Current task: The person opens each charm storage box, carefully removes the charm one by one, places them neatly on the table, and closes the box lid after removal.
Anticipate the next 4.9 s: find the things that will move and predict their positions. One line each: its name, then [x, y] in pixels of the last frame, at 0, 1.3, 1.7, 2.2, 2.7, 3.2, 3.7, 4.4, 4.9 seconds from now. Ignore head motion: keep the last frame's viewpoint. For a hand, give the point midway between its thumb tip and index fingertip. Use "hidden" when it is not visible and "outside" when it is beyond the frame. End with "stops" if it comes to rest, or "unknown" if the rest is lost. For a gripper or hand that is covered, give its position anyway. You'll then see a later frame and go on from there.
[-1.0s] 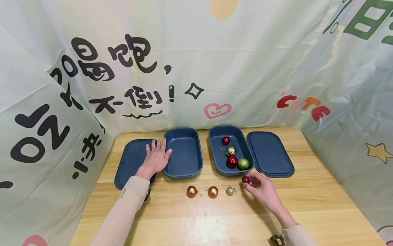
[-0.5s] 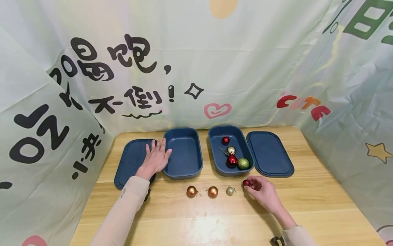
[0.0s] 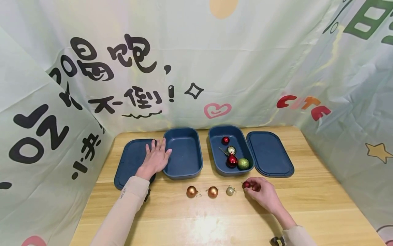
right hand: [250, 187] [251, 185] [254, 174] [242, 146] [234, 135] [232, 137] [230, 139] stops

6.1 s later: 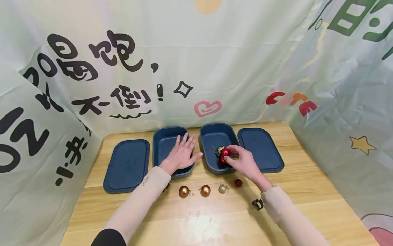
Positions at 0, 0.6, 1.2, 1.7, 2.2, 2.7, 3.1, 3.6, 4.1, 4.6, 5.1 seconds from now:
medium shiny red bauble: [225, 152] [213, 168] [197, 194] [191, 208] [188, 214] [187, 216] stops
left hand: [200, 145] [170, 141] unknown
right hand: [229, 154] [216, 170] [201, 198] [193, 213] [190, 219] [190, 221] [190, 222] [193, 212] [217, 169] [226, 148] [225, 146]

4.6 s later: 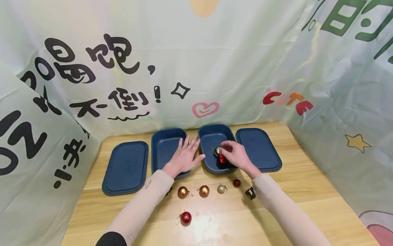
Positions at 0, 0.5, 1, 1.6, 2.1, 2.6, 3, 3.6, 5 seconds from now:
large faceted gold bauble: [218, 152] [217, 151] [217, 151] [217, 151] [217, 150] [218, 150] [220, 151] [218, 164] [206, 207]
right hand: [224, 148] [223, 146] [222, 148] [221, 149] [221, 149] [222, 149] [224, 151] [222, 163] [209, 207]

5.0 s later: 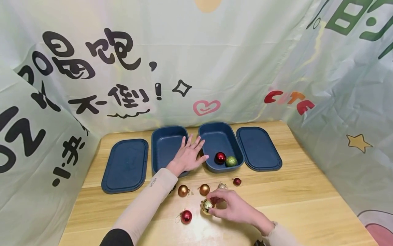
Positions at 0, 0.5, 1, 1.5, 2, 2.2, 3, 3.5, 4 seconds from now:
right hand: [210, 206] [210, 211] [210, 210] [210, 210] [210, 210] [210, 210] [220, 185] [225, 170] [227, 153]

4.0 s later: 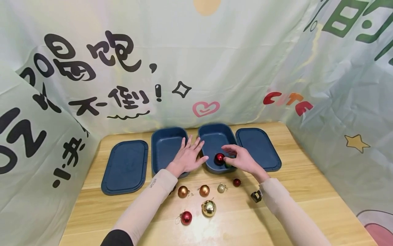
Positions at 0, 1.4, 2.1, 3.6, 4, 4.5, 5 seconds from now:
large shiny red bauble: [219, 159] [218, 158] [215, 156] [225, 168] [228, 177] [226, 191] [225, 201]
right hand: [226, 154] [222, 158] [219, 157] [229, 171] [231, 180] [230, 195] [229, 204]

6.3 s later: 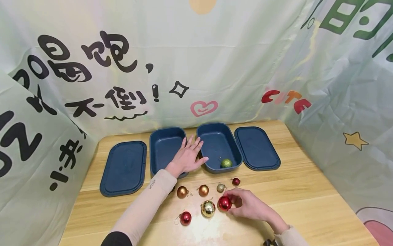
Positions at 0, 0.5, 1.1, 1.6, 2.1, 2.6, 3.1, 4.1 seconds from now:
green glitter bauble: [226, 163] [226, 163] [226, 163] [226, 163] [226, 163] [226, 163] [222, 161] [210, 156]
right hand: [229, 207] [229, 206] [234, 193] [237, 165] [234, 157] [232, 159] [225, 159] [218, 158]

